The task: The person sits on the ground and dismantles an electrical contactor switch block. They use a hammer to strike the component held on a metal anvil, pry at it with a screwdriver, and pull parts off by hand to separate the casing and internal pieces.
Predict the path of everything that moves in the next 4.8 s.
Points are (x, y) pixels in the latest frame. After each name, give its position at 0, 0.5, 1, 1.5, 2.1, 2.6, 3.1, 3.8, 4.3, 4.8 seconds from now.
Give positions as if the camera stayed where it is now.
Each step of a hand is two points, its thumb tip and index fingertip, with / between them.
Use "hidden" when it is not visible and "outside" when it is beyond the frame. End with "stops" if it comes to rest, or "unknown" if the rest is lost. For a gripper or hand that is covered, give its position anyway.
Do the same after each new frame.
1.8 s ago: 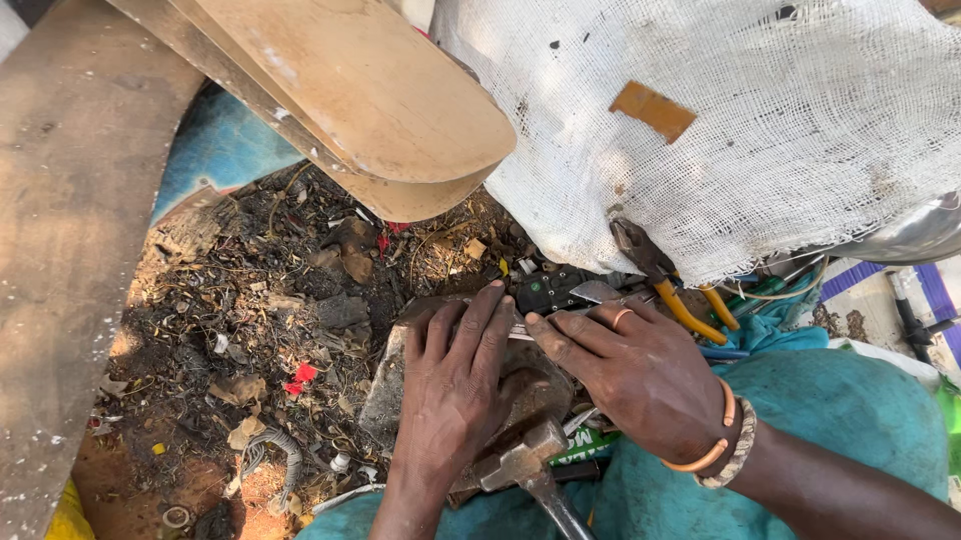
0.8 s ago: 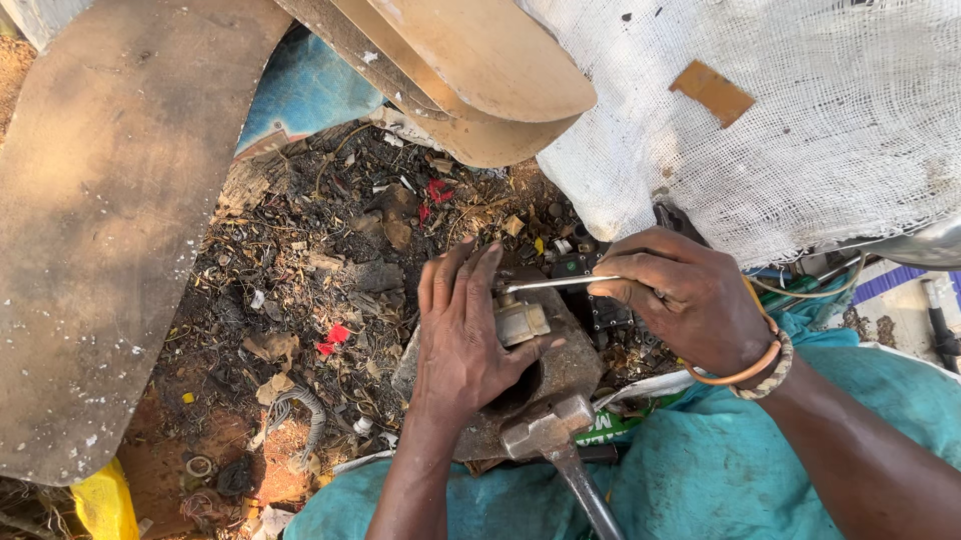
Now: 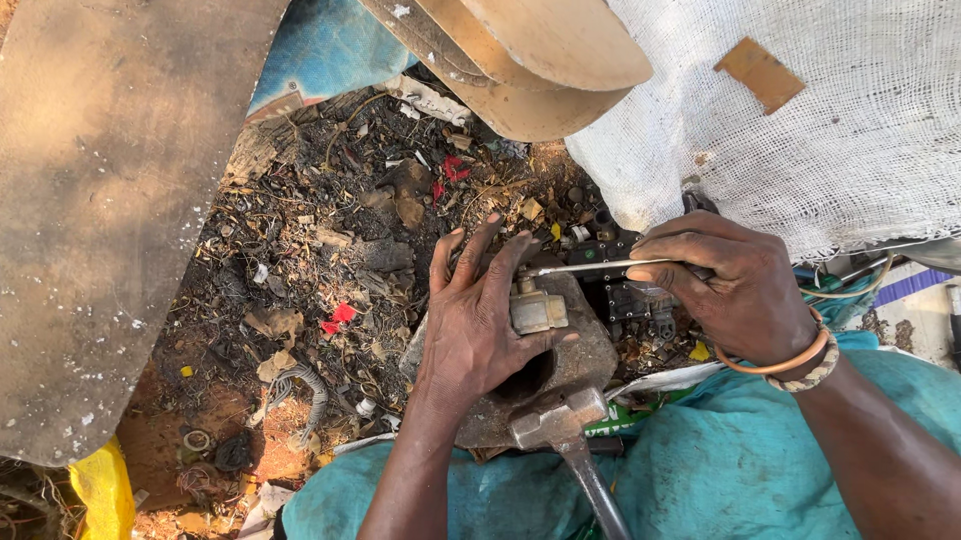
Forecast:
silver open-ended wrench: (611, 266) (620, 266) (620, 263) (618, 268) (620, 266) (618, 265) (613, 260) (625, 262) (627, 262) (633, 267)
left hand: (574, 341)/(526, 238) (569, 337)/(543, 262) (570, 333)/(537, 258) (580, 330)/(540, 256) (569, 330)/(540, 256) (570, 327)/(538, 264) (569, 328)/(534, 245) (577, 340)/(519, 261) (573, 344)/(523, 258) (571, 348)/(526, 251)
right hand: (645, 269)/(640, 250) (653, 274)/(650, 252) (647, 276)/(644, 252) (644, 279)/(638, 255) (654, 275)/(643, 251) (664, 271)/(655, 252) (644, 274)/(638, 254) (694, 264)/(688, 260) (705, 261)/(681, 252) (664, 279)/(666, 259)

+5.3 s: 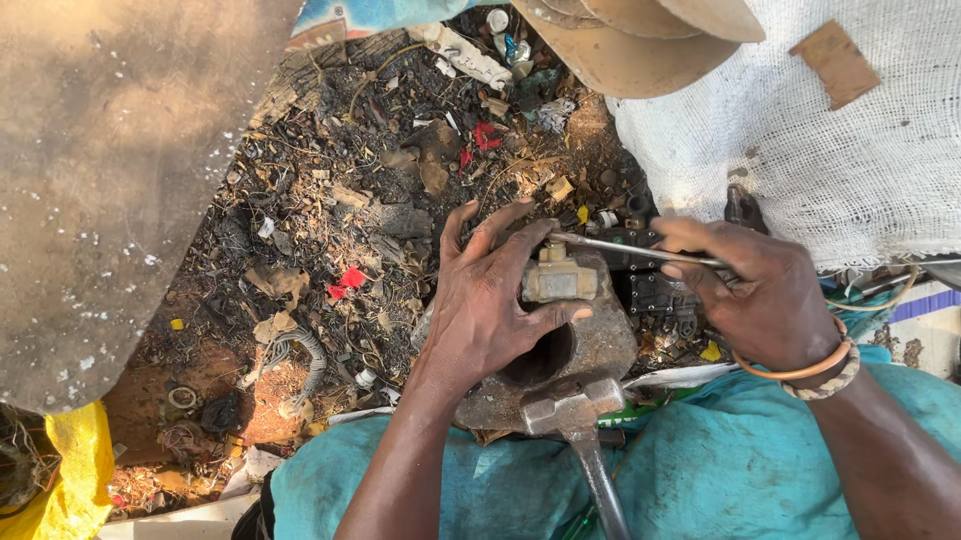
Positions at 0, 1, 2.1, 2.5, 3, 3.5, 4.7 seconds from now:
small metal valve fitting: (559, 279) (551, 275) (542, 266) (552, 270) (558, 276) (555, 285) (549, 280)
silver open-ended wrench: (643, 252) (658, 253) (630, 270) (631, 269) (630, 262) (616, 263) (629, 267)
left hand: (584, 319)/(548, 221) (600, 331)/(551, 230) (524, 284)/(551, 248) (536, 284)/(566, 254) (554, 290)/(568, 259) (563, 315)/(544, 257) (577, 305)/(540, 252)
right hand: (673, 270)/(663, 229) (665, 278)/(667, 242) (646, 298)/(651, 260) (644, 298)/(650, 260) (647, 289)/(642, 246) (661, 289)/(629, 244) (683, 303)/(654, 272)

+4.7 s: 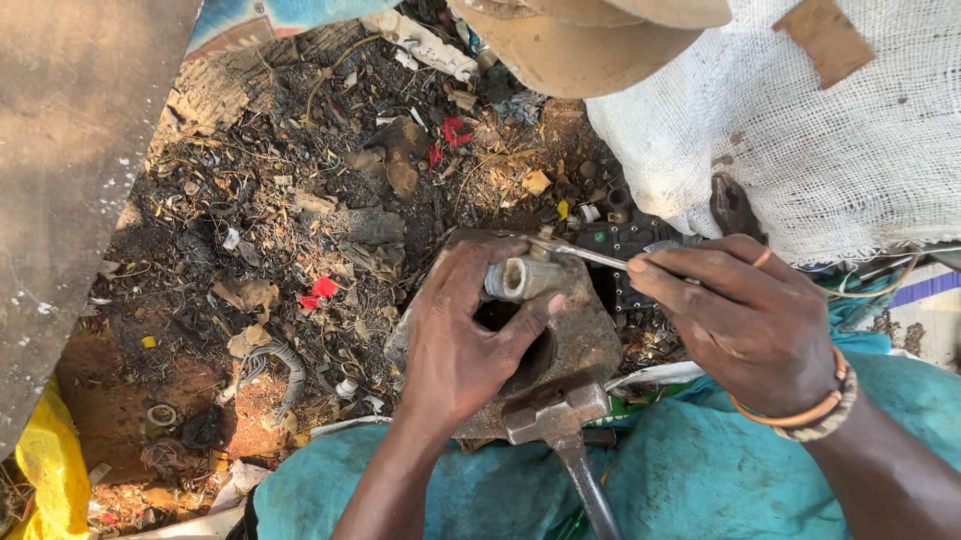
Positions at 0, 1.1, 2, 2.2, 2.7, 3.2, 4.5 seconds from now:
small metal valve fitting: (530, 279) (523, 253) (528, 220) (536, 214) (547, 207) (555, 193) (540, 201)
silver open-ended wrench: (613, 262) (576, 210) (597, 158) (605, 149) (619, 147) (622, 133) (595, 170)
flat dark metal bar: hidden hidden hidden hidden hidden (666, 356) (469, 443)
left hand: (560, 305)/(521, 250) (546, 259)/(513, 184) (552, 231)/(521, 152) (557, 225)/(529, 140) (566, 229)/(539, 141) (582, 218)/(544, 120) (568, 215)/(529, 186)
right hand: (672, 298)/(638, 269) outside (689, 315)/(684, 294) (698, 301)/(696, 285) (592, 395)/(581, 374) (746, 388)/(711, 344) (505, 468)/(549, 394)

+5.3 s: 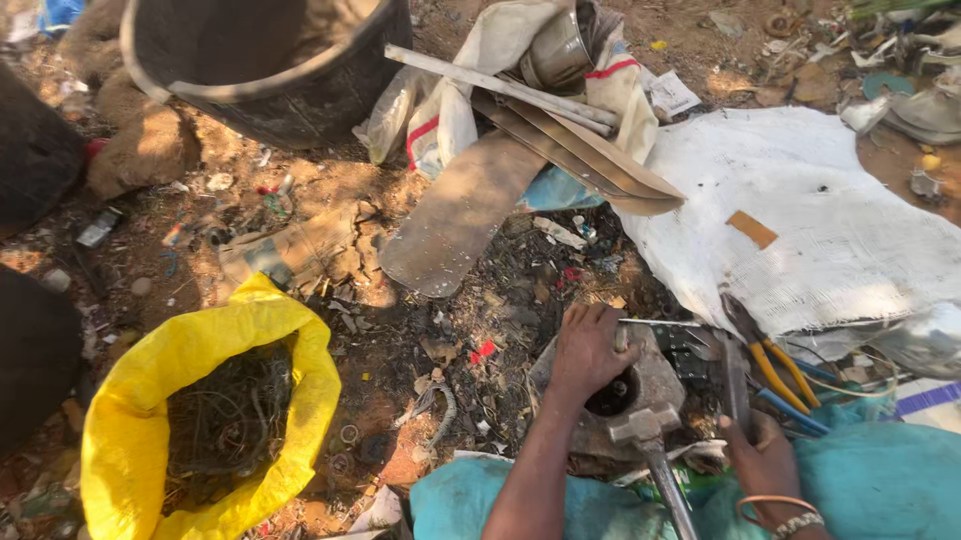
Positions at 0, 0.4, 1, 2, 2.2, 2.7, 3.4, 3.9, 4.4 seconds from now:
small metal valve fitting: (620, 337) (613, 348) (609, 348) (621, 411) (616, 417) (639, 405) (593, 379) (579, 382) (582, 389)
silver open-ended wrench: (661, 322) (674, 337) (641, 324) (734, 454) (760, 470) (738, 464) (663, 447) (625, 458) (632, 459)
flat dark metal bar: (734, 386) (708, 382) (740, 390) stops
left hand: (641, 347)/(615, 311) (630, 362)/(614, 319) (624, 371)/(592, 313) (651, 441)/(620, 383) (642, 443)/(612, 389) (627, 423)/(615, 352) (572, 375)/(585, 345) (549, 369)/(571, 349) (547, 374)/(576, 355)
right hand: (712, 408)/(718, 405) (691, 381)/(699, 345) (640, 325)/(643, 310) (739, 467)/(718, 402) (780, 463)/(753, 409) (755, 463)/(738, 387) (666, 430)/(654, 394) (615, 447)/(616, 410) (620, 435)/(610, 427)

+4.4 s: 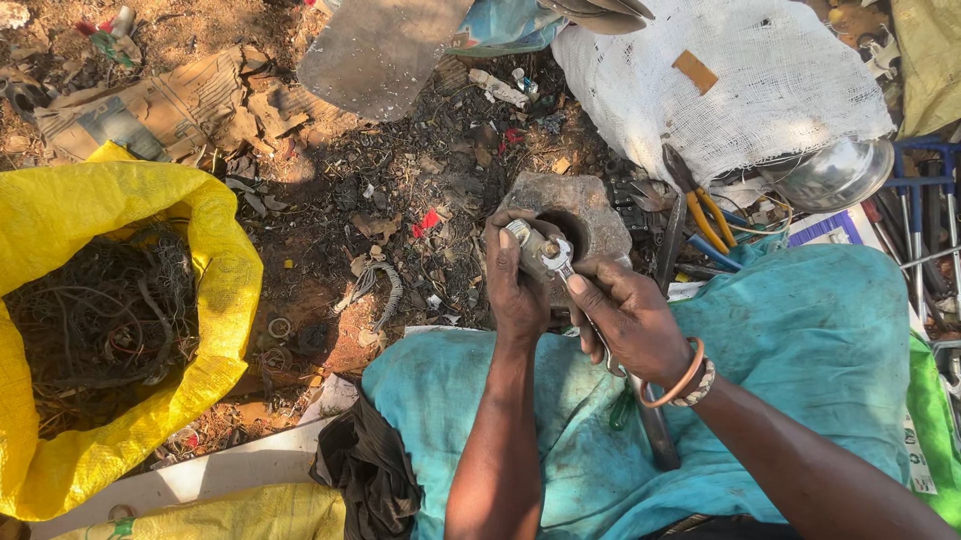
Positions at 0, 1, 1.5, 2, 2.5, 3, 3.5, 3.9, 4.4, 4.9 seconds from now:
small metal valve fitting: (536, 247) (542, 260) (537, 254) (536, 256) (530, 267) (542, 280) (539, 275) (539, 276) (535, 266) (533, 270)
silver open-ended wrench: (586, 307) (567, 285) (562, 278) (558, 281) (555, 281) (567, 274) (590, 278) (575, 326) (566, 319) (567, 319)
left hand: (501, 234)/(527, 215) (519, 229)/(525, 234) (512, 229)/(519, 232) (510, 230)/(517, 235) (494, 235)/(514, 245) (501, 238)/(517, 250) (507, 238)/(531, 256) (483, 246)/(521, 252) (488, 248)/(522, 248) (487, 255)/(521, 251)
right hand: (575, 285)/(562, 283) (565, 279)/(571, 279) (560, 274)/(570, 301) (553, 277)/(563, 294) (541, 292)/(566, 279) (556, 299)/(582, 268) (576, 295)/(592, 274) (564, 307)/(563, 337) (559, 291)/(556, 328) (566, 292)/(562, 334)

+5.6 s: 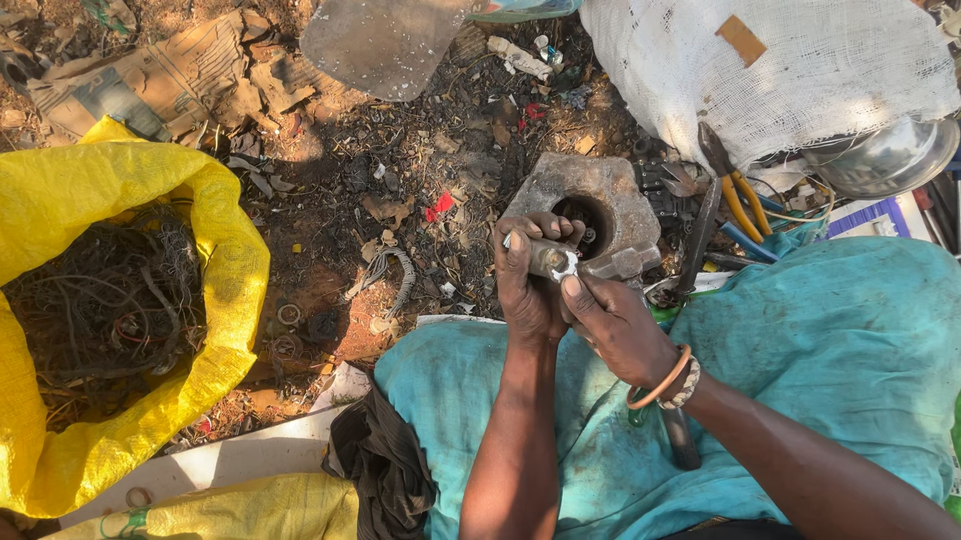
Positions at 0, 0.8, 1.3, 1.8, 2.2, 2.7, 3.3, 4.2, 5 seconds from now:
small metal valve fitting: (542, 256) (537, 257) (535, 261) (505, 256) (501, 259) (496, 270) (518, 250) (504, 235) outside
silver open-ended wrench: (572, 279) (583, 294) (557, 278) (527, 265) (524, 267) (517, 274) (643, 257) (674, 217) hidden
left hand: (518, 240)/(531, 236) (531, 237)/(524, 234) (493, 234)/(517, 239) (469, 231)/(494, 243) (465, 238)/(485, 249) (460, 248)/(482, 259) (483, 231)/(510, 230) (472, 226)/(498, 202) outside
right hand: (571, 279)/(576, 325) (574, 298)/(575, 276) (551, 288)/(557, 262) (532, 285)/(546, 262) (541, 293)/(537, 251) (537, 298)/(527, 255) (633, 261)/(636, 243) (657, 239)/(679, 184) unknown

